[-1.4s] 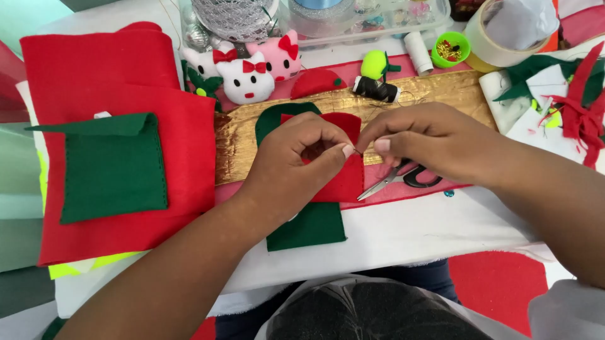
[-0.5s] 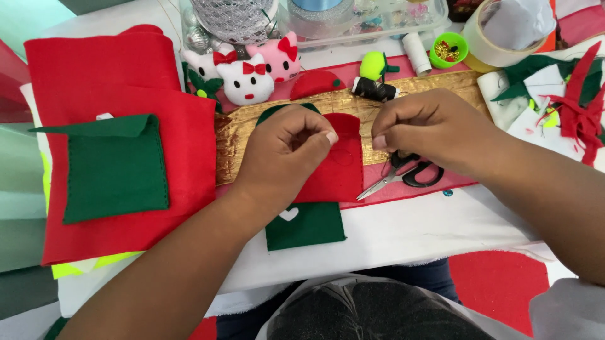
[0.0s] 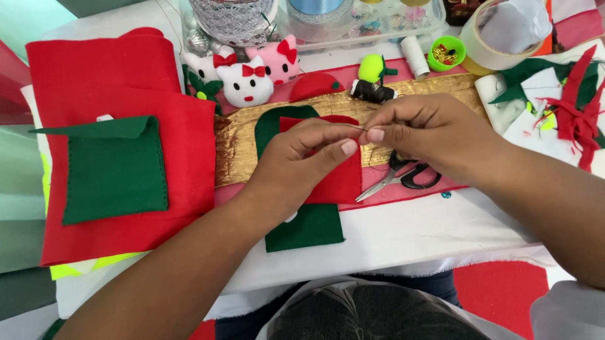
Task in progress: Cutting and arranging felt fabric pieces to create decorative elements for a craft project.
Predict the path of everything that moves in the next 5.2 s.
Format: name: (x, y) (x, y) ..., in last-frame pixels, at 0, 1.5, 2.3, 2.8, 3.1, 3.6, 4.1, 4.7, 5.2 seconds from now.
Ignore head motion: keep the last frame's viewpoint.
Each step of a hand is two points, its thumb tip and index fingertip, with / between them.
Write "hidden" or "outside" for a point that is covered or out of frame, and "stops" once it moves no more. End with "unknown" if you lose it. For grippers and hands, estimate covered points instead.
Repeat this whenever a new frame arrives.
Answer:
sewing needle with black thread: (357, 127) (357, 139) (361, 138) (354, 137) (354, 139) (353, 142) (353, 144) (354, 140) (356, 147)
left hand: (352, 146)/(362, 132) (339, 140)/(346, 137) (352, 156)/(358, 151) (344, 140)/(350, 134) (343, 142)/(350, 135) (345, 142)/(351, 137) (345, 143)/(353, 135) (343, 140)/(351, 135) (350, 145)/(355, 140)
right hand: (368, 132)/(361, 142) (376, 137)/(368, 147) (374, 127)/(380, 94) (366, 142)/(366, 132) (360, 149)/(355, 125) (365, 149)/(364, 143) (361, 152)/(360, 145) (372, 149)/(359, 137) (352, 159)/(365, 153)

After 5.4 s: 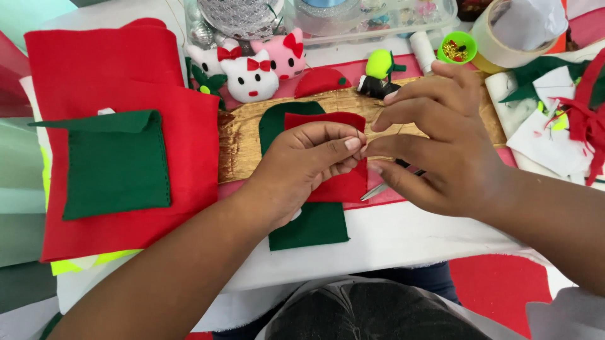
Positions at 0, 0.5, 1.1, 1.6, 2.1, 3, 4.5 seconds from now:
sewing needle with black thread: (364, 145) (365, 148) (369, 142) (369, 147) (375, 152) (373, 147) (374, 125)
left hand: (356, 142)/(362, 136) (357, 143)/(364, 135) (346, 137)/(351, 121) (356, 140)/(366, 139) (366, 153)/(374, 144) (362, 151)/(364, 151) (348, 131)/(350, 131)
right hand: (371, 159)/(370, 155) (367, 149)/(369, 145) (377, 137)/(380, 129) (374, 145)/(380, 143) (378, 149)/(385, 146) (371, 180)/(365, 108) (402, 121)/(403, 133)

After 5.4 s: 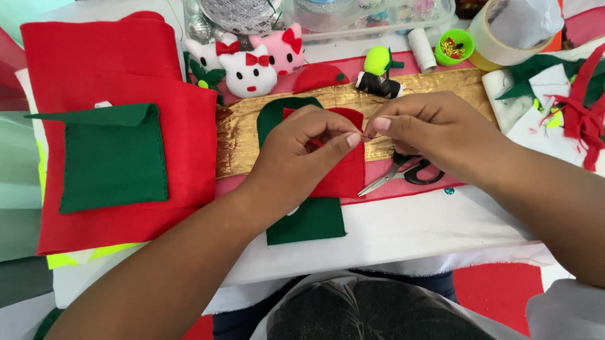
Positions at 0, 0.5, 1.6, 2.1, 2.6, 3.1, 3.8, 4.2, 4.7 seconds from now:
sewing needle with black thread: (366, 135) (366, 143) (364, 138) (366, 136) (364, 142) (363, 141) (340, 125) (323, 107) (368, 123)
left hand: (356, 137)/(357, 140) (357, 143)/(361, 142) (351, 135)/(350, 140) (351, 134)/(352, 141) (355, 142)/(358, 143) (348, 138)/(351, 141) (323, 111)/(327, 115) (306, 97)/(320, 96) (350, 126)/(374, 139)
right hand: (378, 122)/(369, 140) (369, 137)/(368, 149) (373, 134)/(373, 143) (385, 122)/(373, 136) (365, 144)/(365, 153) (379, 143)/(376, 151) (378, 157)/(374, 148) (377, 159)/(371, 148) (387, 124)/(393, 120)

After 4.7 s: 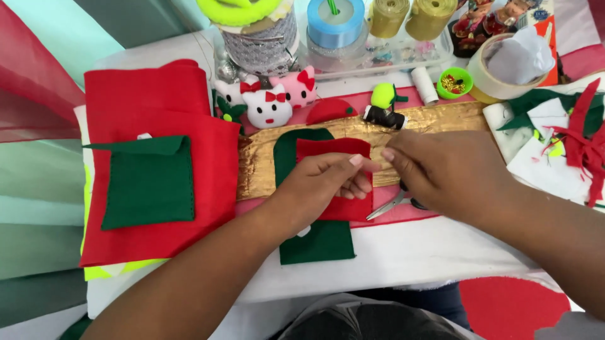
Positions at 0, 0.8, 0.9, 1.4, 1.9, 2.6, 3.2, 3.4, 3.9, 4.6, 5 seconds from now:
sewing needle with black thread: (374, 154) (363, 172) (360, 171) (353, 167) (354, 150) (389, 160) (393, 153) (385, 164) (356, 180) (362, 162) (369, 169)
left hand: (358, 158)/(380, 168) (356, 159)/(366, 163) (353, 156)/(362, 159) (347, 153)/(353, 155) (349, 157)/(355, 156) (366, 177)/(379, 168) (358, 172)/(369, 157) (352, 161)/(360, 149) (342, 150)/(346, 139) (357, 162)/(354, 151) (358, 168)/(362, 152)
right hand: (392, 155)/(398, 152) (374, 199)/(380, 193) (373, 204)/(378, 196) (371, 210)/(374, 204) (390, 171)/(381, 166) (404, 138)/(395, 143) (434, 111)/(422, 128) (428, 138)/(415, 152) (371, 221)/(371, 215) (368, 213)/(350, 148) (382, 171)/(374, 177)

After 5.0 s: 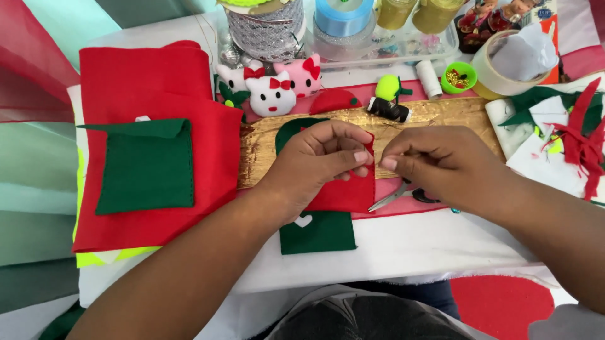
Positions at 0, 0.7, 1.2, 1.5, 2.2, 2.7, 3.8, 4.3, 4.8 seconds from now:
left hand: (365, 157)/(369, 141) (368, 160)/(369, 143) (377, 176)/(382, 170) (372, 164)/(376, 161) (369, 160)/(373, 155) (373, 164)/(378, 158) (359, 147)/(361, 143) (360, 158)/(363, 120) (361, 159)/(370, 128)
right hand: (389, 161)/(380, 167) (394, 147)/(392, 143) (392, 148)/(383, 146) (389, 138)/(383, 123) (383, 158)/(372, 151) (383, 161)/(381, 156) (383, 161)/(380, 159) (384, 155)/(376, 138) (383, 156)/(377, 156)

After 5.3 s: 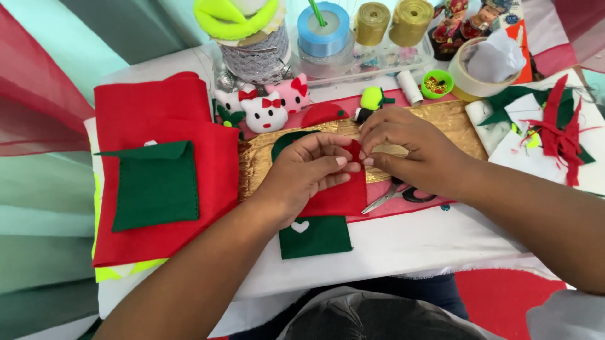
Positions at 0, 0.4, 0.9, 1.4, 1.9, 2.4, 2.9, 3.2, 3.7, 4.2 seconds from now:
sewing needle with black thread: (359, 161) (363, 150) (363, 161) (359, 167) (352, 163) (354, 159) (359, 171) (362, 155) (371, 152) (371, 144)
left hand: (345, 162)/(352, 142) (341, 156)/(345, 142) (358, 163)/(362, 156) (356, 168)/(361, 168) (349, 164)/(356, 165) (350, 160)/(355, 158) (349, 156)/(351, 155) (339, 151)/(345, 151) (344, 157)/(349, 156) (343, 156)/(349, 155)
right hand: (363, 158)/(359, 153) (367, 153)/(364, 148) (366, 159)/(362, 154) (361, 169)/(356, 140) (372, 169)/(352, 145) (354, 192)/(356, 158) (370, 184)/(367, 185) (382, 150)/(379, 170) (393, 132)/(388, 149) (403, 129)/(401, 151)

